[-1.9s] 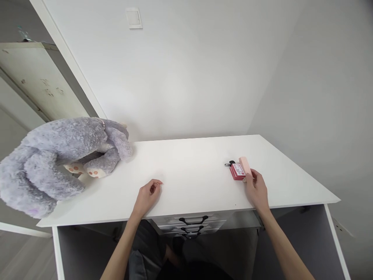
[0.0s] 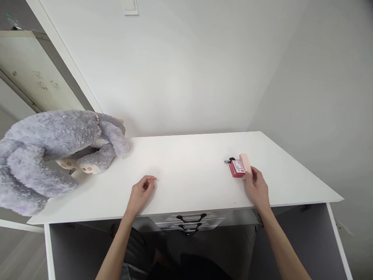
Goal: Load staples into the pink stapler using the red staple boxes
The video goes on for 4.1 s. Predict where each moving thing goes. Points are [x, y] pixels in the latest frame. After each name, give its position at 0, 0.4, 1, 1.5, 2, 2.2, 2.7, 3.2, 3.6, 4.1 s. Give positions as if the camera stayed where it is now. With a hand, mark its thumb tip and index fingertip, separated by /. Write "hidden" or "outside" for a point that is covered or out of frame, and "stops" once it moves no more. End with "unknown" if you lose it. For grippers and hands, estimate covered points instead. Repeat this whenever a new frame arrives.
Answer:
pink stapler: [246, 164] [243, 164] [223, 161] [206, 165] [205, 165] stops
red staple box: [238, 166] [238, 166] [218, 166] [202, 172] [200, 172] stops
red staple box: [237, 171] [237, 171] [217, 171] [202, 176] [200, 177] [200, 177] [200, 177] stops
red staple box: [237, 175] [237, 175] [217, 175] [202, 180] [201, 181] [201, 181] [201, 181] stops
key with black head: [231, 159] [231, 159] [211, 160] [193, 164] stops
right hand: [247, 173]/[249, 167] [246, 171]/[247, 166] [226, 167]/[225, 162] [211, 172]/[208, 166] [209, 173]/[207, 168] [209, 173]/[207, 168] [209, 174]/[207, 168] [209, 177]/[207, 169] [207, 180]/[207, 170] [207, 180]/[207, 169]

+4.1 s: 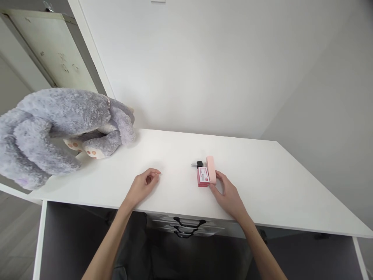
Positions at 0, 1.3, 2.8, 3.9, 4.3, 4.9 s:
red staple box: [203, 174] [164, 167] [160, 157] [163, 159] stops
red staple box: [203, 181] [165, 172] [151, 163] [148, 162] [146, 160] [155, 160]
red staple box: [203, 185] [166, 175] [142, 166] [148, 169] [147, 168] [151, 166]
left hand: [159, 176]/[160, 176] [169, 177]/[160, 160] [152, 168]/[137, 158] [157, 171]/[145, 165] [157, 169]/[145, 156] [159, 164]/[155, 157]

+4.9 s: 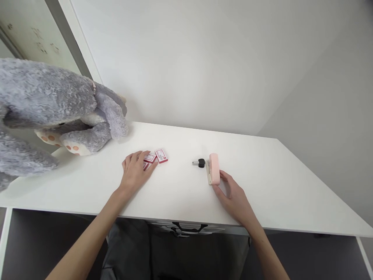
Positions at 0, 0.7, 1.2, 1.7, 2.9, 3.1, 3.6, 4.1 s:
pink stapler: [214, 169] [214, 169] [213, 168] [212, 167] [192, 156] stops
red staple box: [161, 156] [163, 154] [154, 150] stops
red staple box: [146, 165] [142, 161] [139, 158] stops
key with black head: [200, 163] [200, 163] [202, 162] [175, 145] [161, 145] stops
left hand: [155, 162]/[149, 154] [164, 159]/[161, 149] [196, 176]/[205, 164] [184, 157]/[185, 146] [183, 157]/[188, 156] [187, 158]/[189, 157] [189, 157]/[187, 157] [189, 159]/[187, 160]
right hand: [216, 185]/[217, 171] [216, 184]/[217, 171] [215, 184]/[220, 168] [217, 185]/[219, 168] [187, 161]/[188, 157] [189, 160]/[190, 156] [190, 158]/[190, 155] [192, 156]/[191, 153]

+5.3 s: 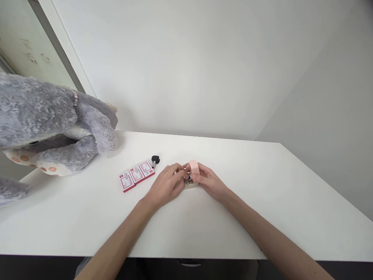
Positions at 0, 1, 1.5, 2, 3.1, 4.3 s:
pink stapler: [192, 174] [191, 176] [190, 176] [192, 174] [192, 170] [199, 167]
small strip of metal staples: hidden [180, 178] [167, 166] hidden hidden hidden
left hand: [183, 178]/[187, 181] [175, 174]/[177, 174] [166, 165]/[168, 163] [167, 165]/[168, 161] [164, 167]/[167, 168] [179, 175]/[182, 172]
right hand: [192, 175]/[187, 172] [190, 176]/[185, 171] [193, 171]/[189, 169] [195, 168]/[191, 166] [192, 169]/[191, 168] [206, 158]/[203, 155]

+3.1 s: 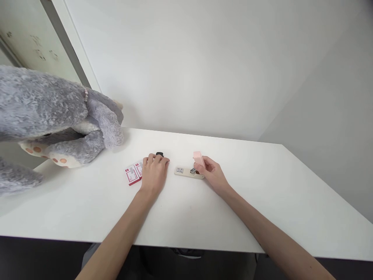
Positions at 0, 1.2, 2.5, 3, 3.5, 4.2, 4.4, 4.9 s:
pink stapler: [194, 166] [201, 164] stops
left hand: [167, 162]/[170, 164] [181, 170]/[184, 168] [183, 170]/[185, 166] [184, 169]/[185, 165] [165, 159]/[170, 155] [162, 165]/[156, 156] [157, 168]/[150, 161] [155, 170]/[146, 163]
right hand: [195, 164]/[194, 164] [209, 155]/[206, 151] [221, 156]/[221, 152] [207, 169]/[204, 173] [198, 182]/[195, 186] stops

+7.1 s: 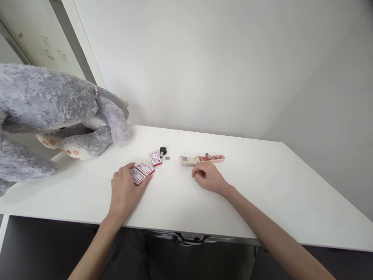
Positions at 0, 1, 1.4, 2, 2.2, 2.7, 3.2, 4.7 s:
red staple box: [146, 169] [145, 169] [145, 168] [146, 168] [146, 169] [147, 168] [155, 177] [168, 186]
red staple box: [137, 176] [137, 176] [137, 175] [139, 174] [139, 174] [141, 175] hidden [152, 187]
left hand: [149, 175]/[135, 165] [149, 175]/[136, 165] [148, 175]/[137, 165] [149, 174]/[140, 162] [149, 174]/[140, 164] [151, 174]/[144, 163] [155, 184]/[157, 168] [159, 184]/[149, 169]
right hand: [198, 176]/[194, 179] [198, 176]/[194, 180] [198, 176]/[194, 180] [198, 176]/[194, 180] [198, 176]/[194, 180] [193, 178]/[185, 176] [171, 170]/[163, 163] [169, 170]/[167, 170]

